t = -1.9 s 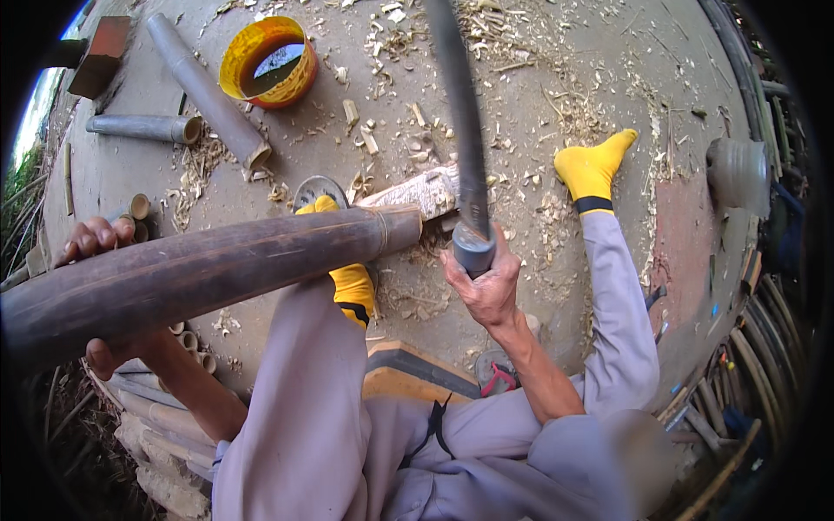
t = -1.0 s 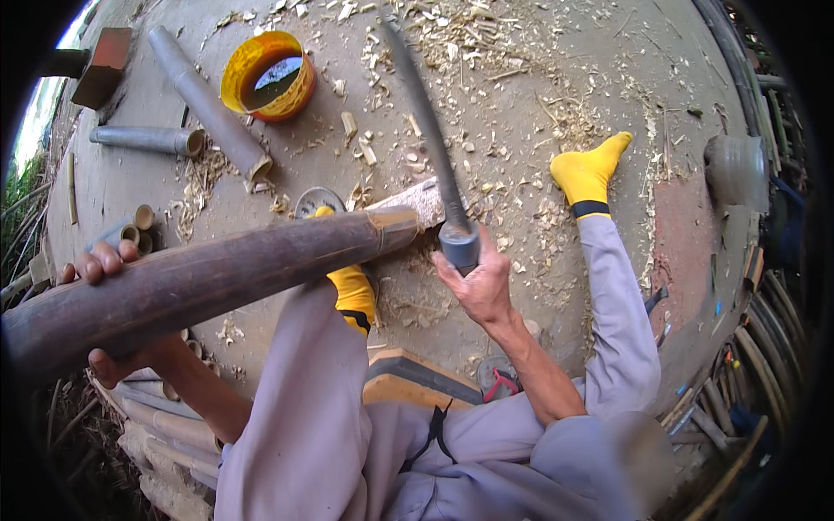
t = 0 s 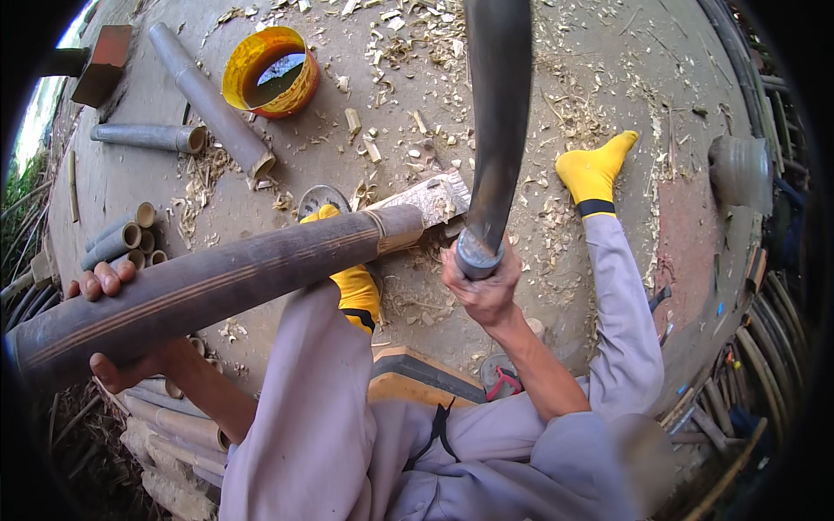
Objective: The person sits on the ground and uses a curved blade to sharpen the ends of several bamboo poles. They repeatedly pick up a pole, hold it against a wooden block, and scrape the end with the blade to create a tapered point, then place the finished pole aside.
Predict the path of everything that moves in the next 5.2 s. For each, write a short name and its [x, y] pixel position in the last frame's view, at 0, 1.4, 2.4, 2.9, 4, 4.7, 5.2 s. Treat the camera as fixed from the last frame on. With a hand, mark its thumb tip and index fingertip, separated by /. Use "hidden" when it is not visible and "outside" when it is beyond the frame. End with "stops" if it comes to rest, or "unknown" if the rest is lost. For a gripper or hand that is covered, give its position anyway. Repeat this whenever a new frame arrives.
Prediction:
curved machete blade: [496, 156] [477, 152] [418, 185] [408, 179] [480, 151] [419, 191] [400, 182]
dark bamboo pole with node near end: [208, 287] [212, 276] [200, 273] [214, 283] [217, 279] [217, 285] [418, 78]
left hand: [100, 368]/[75, 283] [104, 367]/[79, 272] [89, 346]/[76, 249] [110, 370]/[72, 285] [92, 348]/[79, 280] [108, 370]/[83, 281] [391, 193]/[355, 121]
right hand: [435, 255]/[456, 234] [435, 251]/[453, 230] [441, 254]/[450, 238] [439, 252]/[448, 234] [440, 261]/[458, 239] [446, 258]/[454, 232] [447, 274]/[477, 230]

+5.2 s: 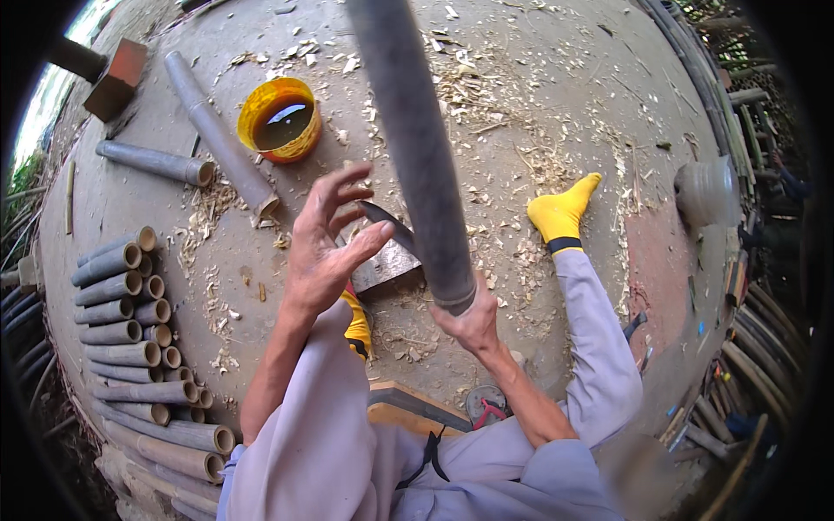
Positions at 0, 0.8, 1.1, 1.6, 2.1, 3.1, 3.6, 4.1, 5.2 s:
curved machete blade: [391, 228] [424, 253] stops
dark bamboo pole with node near end: [414, 137] [375, 117] [383, 137] [394, 132] [461, 141] [567, 98] stops
long grey bamboo pole: [219, 137] [219, 137] [219, 137] [219, 137] [219, 137] [219, 137] [219, 137] [212, 133] [198, 146]
left hand: [393, 227]/[364, 169] [299, 258]/[325, 257] [313, 254]/[337, 259] [351, 253]/[377, 249] [421, 302]/[410, 304] [299, 268]/[298, 263] [286, 222]/[286, 224] [287, 185]/[255, 196] [252, 190]/[241, 196]
right hand: [433, 307]/[459, 268] [517, 116]/[530, 103] [547, 100]/[549, 103] outside [480, 229]/[467, 225] [533, 174]/[553, 151] [518, 210]/[523, 194] [489, 262]/[486, 250] [418, 284]/[415, 270]

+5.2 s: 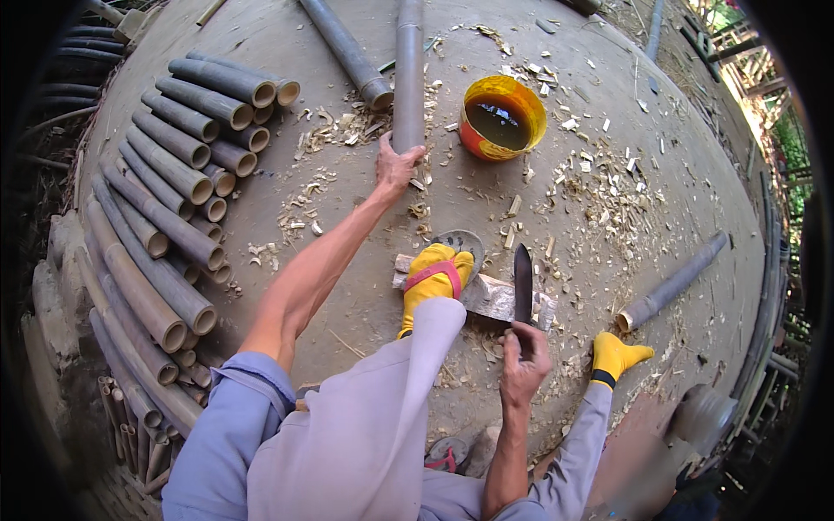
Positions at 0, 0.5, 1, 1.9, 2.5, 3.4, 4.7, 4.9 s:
curved machete blade: [523, 297] [523, 297] [523, 297] [523, 297] [523, 297] [523, 297] [535, 316] [549, 314]
dark bamboo pole with middle node: [222, 79] [222, 79] [222, 79] [229, 86] [220, 78] [303, 217] [443, 173] [436, 170]
long grey bamboo pole: [409, 68] [438, 71] stops
left hand: [423, 146]/[404, 138] [379, 147]/[359, 132] [391, 118]/[386, 84] [263, 94]/[264, 85] [265, 86]/[273, 69] [346, 366]/[353, 350] [491, 160]/[486, 131] [495, 163]/[498, 140]
right hand: [510, 338]/[517, 326] [622, 331]/[642, 334] [613, 334]/[645, 343] [614, 330]/[638, 337] [614, 335]/[645, 345] [630, 385]/[652, 381] [501, 365]/[523, 359] [513, 365]/[535, 359]

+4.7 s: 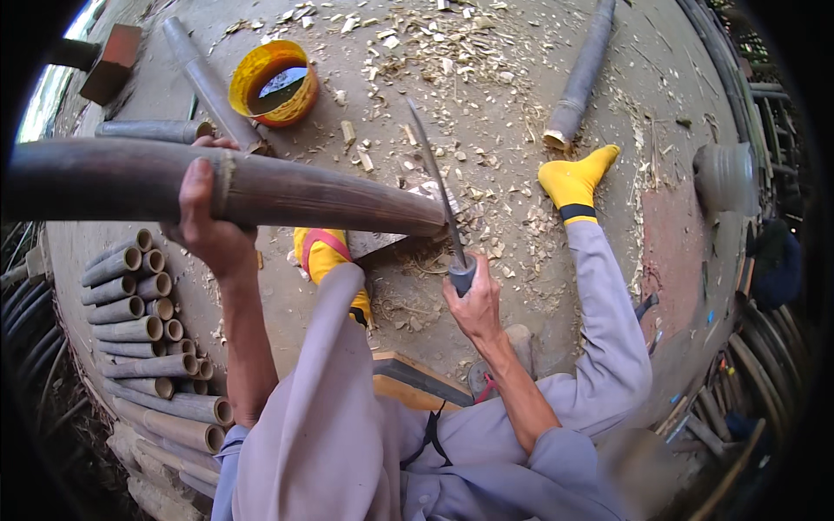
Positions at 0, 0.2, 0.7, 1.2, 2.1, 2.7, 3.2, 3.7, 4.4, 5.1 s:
curved machete blade: [446, 208] [452, 197] [434, 191] [431, 187] [429, 188] [453, 168] [479, 151] [512, 156] [425, 187] [496, 151]
dark bamboo pole with middle node: [224, 185] [228, 184] [210, 163] [196, 215] [223, 190] [219, 194] [220, 203] [230, 210] [207, 218] [212, 225]
left hand: [191, 167]/[201, 138] [194, 167]/[213, 133] [181, 143]/[214, 112] [159, 205]/[171, 176] [171, 189]/[174, 132] [169, 205]/[168, 131] [170, 234]/[168, 133] [178, 248]/[167, 129] [137, 240]/[136, 167] [148, 286]/[140, 158]
right hand: [449, 278]/[467, 256] [451, 271]/[472, 249] [441, 255]/[457, 243] [447, 259]/[465, 233] [439, 255]/[457, 240] [449, 248]/[464, 235] [452, 247]/[466, 233] [446, 246]/[463, 230] [442, 253]/[455, 235] [451, 238]/[467, 226]

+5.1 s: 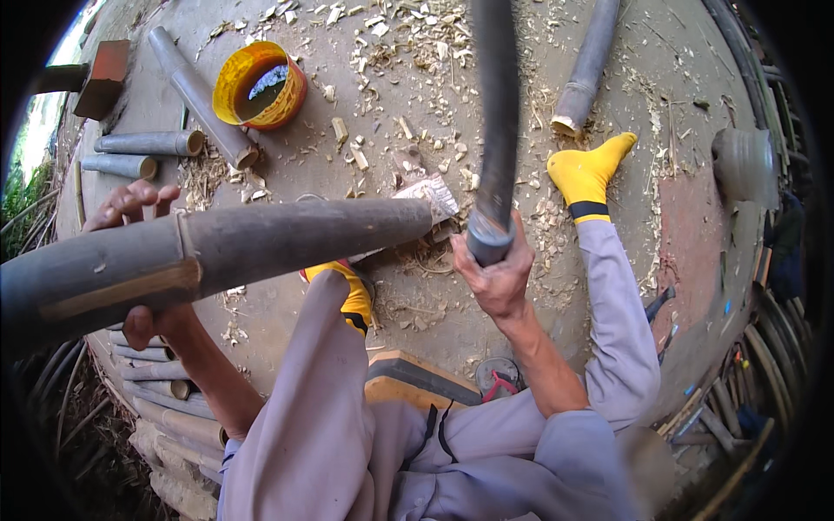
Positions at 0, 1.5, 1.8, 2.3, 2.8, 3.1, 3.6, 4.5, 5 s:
curved machete blade: [498, 143] [538, 152] [420, 188] [431, 179] [445, 155] [422, 184] [426, 183] stops
dark bamboo pole with middle node: [190, 255] [191, 259] [195, 245] [199, 253] [202, 252] [214, 254] [203, 266] [200, 270] [210, 281]
left hand: [136, 324]/[112, 203] [128, 324]/[103, 212] [101, 269]/[107, 204] [109, 289]/[95, 215] [119, 329]/[91, 222] [109, 326]/[86, 206] [101, 321]/[81, 242] [98, 339]/[82, 258] [112, 379]/[71, 261]
right hand: [450, 240]/[468, 226] [450, 257]/[465, 238] [447, 259]/[460, 239] [447, 254]/[461, 236] [448, 256]/[462, 235] [445, 256]/[458, 237] [448, 251]/[457, 238] [452, 251]/[460, 232] [450, 261]/[455, 242]

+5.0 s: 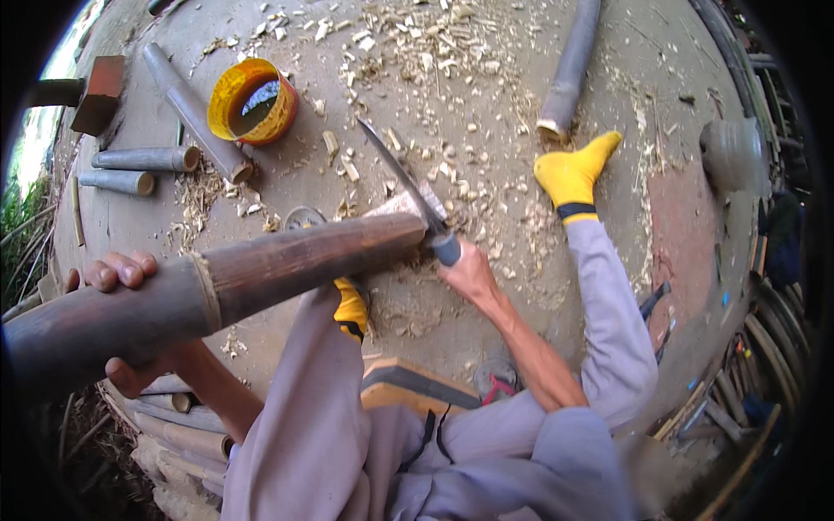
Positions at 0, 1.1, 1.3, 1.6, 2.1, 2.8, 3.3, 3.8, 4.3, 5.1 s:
curved machete blade: [414, 195] [438, 172] [401, 205] [419, 240] [398, 250] stops
dark bamboo pole with middle node: [206, 292] [186, 301] [198, 298] [177, 316] [170, 326] [169, 316] [168, 312] [145, 290] [280, 240] [101, 213]
left hand: [114, 386]/[73, 274] [111, 359]/[93, 295] [119, 363]/[93, 296] [101, 380]/[80, 313] [98, 386]/[74, 319] [94, 379]/[70, 311] [108, 377]/[87, 315] [119, 298]/[144, 252] [250, 246]/[287, 218] [110, 227]/[86, 193]
right hand: [440, 266]/[444, 247] [436, 275]/[454, 256] [440, 285]/[452, 265] [444, 302]/[462, 282] [456, 171]/[481, 134] [504, 94]/[504, 82] [549, 81]/[529, 77] [439, 243]/[442, 205] [421, 264]/[420, 190] [425, 268]/[446, 239]

